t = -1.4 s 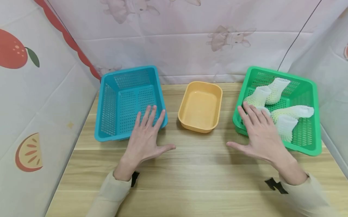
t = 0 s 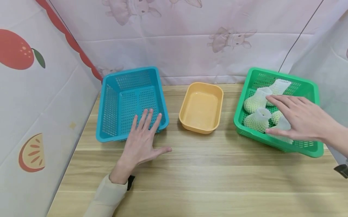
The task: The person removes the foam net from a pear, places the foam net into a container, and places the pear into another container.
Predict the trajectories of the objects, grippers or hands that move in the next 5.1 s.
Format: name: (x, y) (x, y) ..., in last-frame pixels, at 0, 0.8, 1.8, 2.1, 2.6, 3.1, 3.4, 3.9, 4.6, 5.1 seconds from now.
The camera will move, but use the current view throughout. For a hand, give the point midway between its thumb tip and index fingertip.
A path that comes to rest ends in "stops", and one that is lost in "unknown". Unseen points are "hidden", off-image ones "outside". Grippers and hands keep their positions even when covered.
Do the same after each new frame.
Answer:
white foam net sleeve: (258, 119) (258, 119) (258, 119) (259, 121) (257, 124) (257, 125) (261, 125) (269, 126) (275, 124) (282, 130)
right hand: (264, 116) (261, 117) (257, 122) (256, 123) (252, 121) (252, 120) (255, 122) (258, 119) (257, 116) (249, 119)

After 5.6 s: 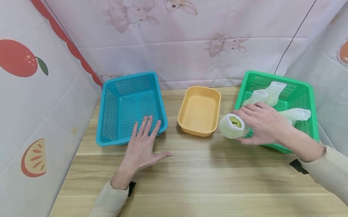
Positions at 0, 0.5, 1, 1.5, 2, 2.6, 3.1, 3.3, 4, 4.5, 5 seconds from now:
green pear: (233, 126) (220, 136) (211, 145) (204, 155) (200, 158) (199, 159) (199, 159) (199, 159) (200, 156) (198, 151) (195, 146)
white foam net sleeve: (233, 126) (221, 136) (212, 145) (204, 155) (201, 158) (200, 159) (200, 159) (200, 159) (200, 156) (198, 150) (195, 145)
left hand: (162, 136) (162, 136) (162, 136) (163, 136) (164, 137) (165, 137) (165, 138) (165, 138) (167, 141) (172, 144) (177, 144)
right hand: (233, 127) (221, 136) (212, 146) (203, 154) (199, 157) (199, 158) (198, 158) (198, 158) (199, 155) (197, 150) (195, 145)

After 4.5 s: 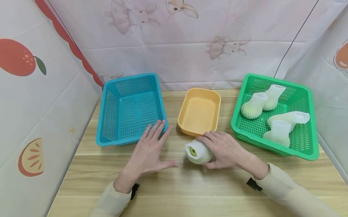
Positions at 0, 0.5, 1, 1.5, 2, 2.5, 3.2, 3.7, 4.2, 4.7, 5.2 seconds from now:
green pear: (198, 153) (195, 147) (190, 145) (189, 146) (187, 147) (184, 145) (186, 144) stops
white foam net sleeve: (198, 152) (195, 146) (191, 145) (191, 146) (192, 147) (191, 144) stops
left hand: (173, 145) (177, 145) (183, 146) (186, 146) (185, 147) (181, 144) (182, 143) stops
right hand: (197, 151) (195, 147) (191, 144) (189, 144) (188, 146) (195, 144) (189, 138) (189, 139) (188, 140) stops

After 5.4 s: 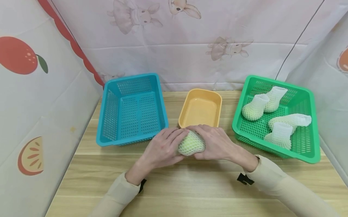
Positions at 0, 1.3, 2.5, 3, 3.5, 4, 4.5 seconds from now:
green pear: (190, 144) (192, 146) (189, 145) (188, 145) (188, 144) (183, 142) (178, 141)
left hand: (185, 144) (179, 144) (181, 145) (181, 146) (181, 144) (179, 142) (173, 141)

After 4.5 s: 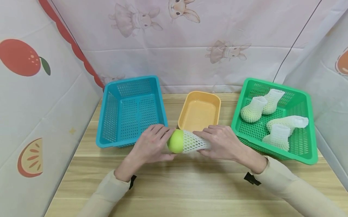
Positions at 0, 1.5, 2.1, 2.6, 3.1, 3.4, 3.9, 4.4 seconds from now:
green pear: (178, 142) (166, 143) (166, 144) (166, 144) (166, 144) (165, 143) (165, 141) (162, 134)
white foam net sleeve: (195, 142) (202, 128) (197, 120) (192, 122) (193, 122) (195, 120) (199, 122) (199, 122)
left hand: (173, 142) (159, 145) (159, 146) (159, 146) (158, 145) (158, 144) (157, 142) (155, 135)
right hand: (193, 142) (201, 128) (196, 121) (193, 122) (192, 121) (194, 120) (196, 121) (200, 125)

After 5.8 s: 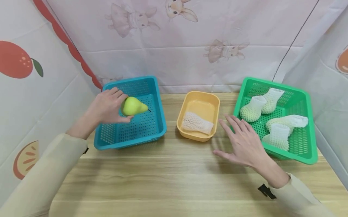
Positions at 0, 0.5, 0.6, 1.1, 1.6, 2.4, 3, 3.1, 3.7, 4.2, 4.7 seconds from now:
green pear: (134, 107) (132, 106) (132, 106) (134, 110) (134, 113) (133, 115) stops
left hand: (127, 109) (127, 108) (127, 108) (130, 112) (128, 115) (128, 117) (136, 112) (137, 112) (142, 115) (151, 122) (158, 130)
right hand: (214, 135) (215, 136) (215, 135) (214, 136) (214, 136) (216, 136) (226, 133) (227, 133) (238, 129) (242, 125) (250, 117)

